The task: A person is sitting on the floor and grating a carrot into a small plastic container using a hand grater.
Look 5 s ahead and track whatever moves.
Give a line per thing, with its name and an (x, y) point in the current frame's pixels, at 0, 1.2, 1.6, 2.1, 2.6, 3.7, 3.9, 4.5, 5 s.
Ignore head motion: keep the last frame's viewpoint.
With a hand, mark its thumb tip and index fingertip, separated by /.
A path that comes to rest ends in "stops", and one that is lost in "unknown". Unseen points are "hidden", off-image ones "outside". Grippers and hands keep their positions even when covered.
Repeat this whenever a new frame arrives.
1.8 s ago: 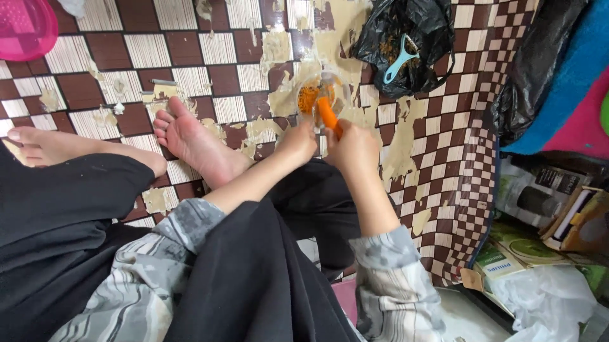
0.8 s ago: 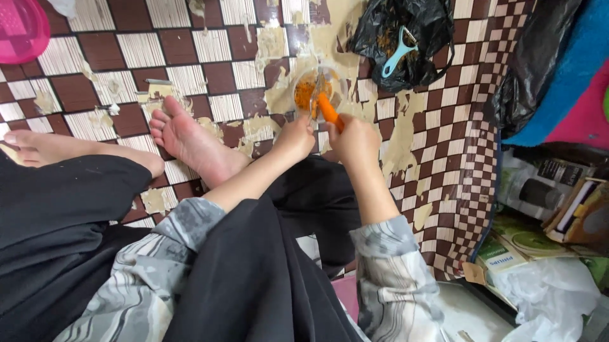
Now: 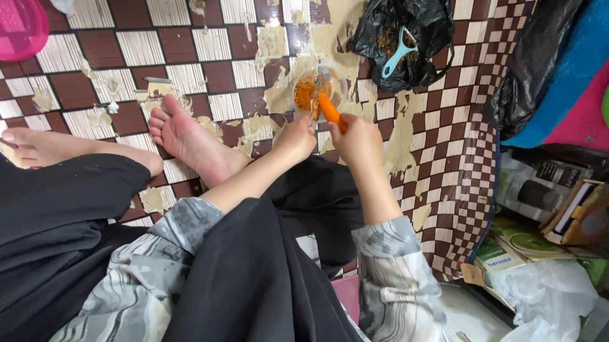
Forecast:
orange carrot: (331, 112) (337, 114) (283, 107) (268, 119) (279, 127) (270, 112) (262, 117) (248, 119) (249, 107)
metal hand grater: (317, 91) (299, 92) (240, 95) (233, 99) (257, 99) (237, 95) (234, 92) (219, 87) (224, 79)
small clear plastic container: (317, 90) (317, 90) (257, 92) (235, 84) stops
left hand: (314, 131)/(310, 129) (287, 124)/(286, 128) (237, 132)/(236, 135) (228, 134)/(231, 134) (250, 147)/(240, 126) (227, 138)/(219, 116) (189, 115)/(181, 93) (212, 136)/(205, 120) (214, 126)/(206, 116)
right hand: (332, 125)/(344, 118) (345, 113)/(348, 96) (288, 104)/(287, 92) (283, 117)/(278, 121) (282, 138)/(294, 132) (279, 131)/(284, 113) (269, 137)/(277, 120) (254, 137)/(259, 127) (252, 129)/(260, 116)

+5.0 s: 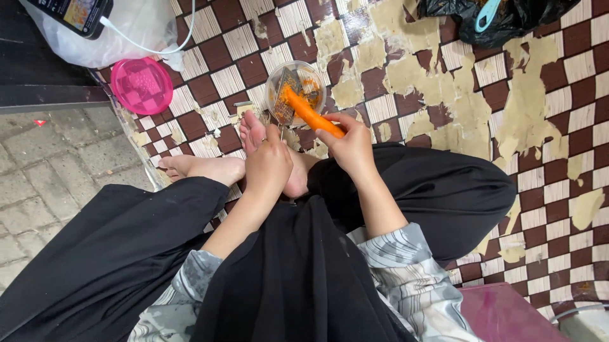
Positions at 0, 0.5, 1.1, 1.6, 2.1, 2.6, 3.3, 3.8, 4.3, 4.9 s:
orange carrot: (311, 114) (321, 103) (320, 94) (317, 106) (310, 117) (298, 117) (297, 112) (287, 113) (282, 112) (302, 102)
metal hand grater: (284, 96) (288, 97) (296, 106) (285, 101) (280, 100) (284, 96) (274, 97) (269, 89) (267, 87) (270, 80)
small clear plastic container: (295, 93) (295, 93) (295, 93) (295, 93) (295, 93) (295, 93) (295, 93) (286, 87) (287, 86) (286, 81)
left hand: (284, 139)/(275, 133) (289, 139)/(279, 134) (282, 136)/(288, 142) (271, 131)/(283, 132) (274, 144)/(281, 146) (274, 136)/(280, 140) (268, 139)/(273, 143) (264, 136)/(271, 139) (261, 133)/(267, 137) (259, 125)/(265, 129)
right hand: (317, 134)/(324, 119) (328, 125)/(334, 106) (329, 116)/(334, 99) (327, 129)/(331, 112) (316, 136)/(324, 122) (310, 136)/(313, 121) (310, 127)/(315, 116) (300, 135)/(306, 126) (292, 134)/(299, 125) (321, 111)/(315, 101)

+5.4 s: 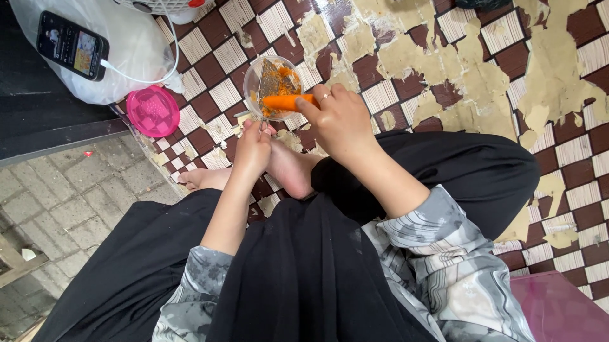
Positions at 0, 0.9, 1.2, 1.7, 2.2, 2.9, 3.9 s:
left hand: (267, 133)/(274, 135) (261, 132)/(271, 132) (261, 130)/(269, 132) (264, 132)/(272, 134) (262, 132)/(270, 133) (269, 136)/(278, 135) (280, 129)/(288, 131)
right hand: (315, 109)/(301, 100) (313, 108)/(303, 100) (309, 105)/(301, 100) (304, 104)/(294, 100) (309, 104)/(300, 102) (297, 118)/(307, 89) (290, 122)/(288, 119)

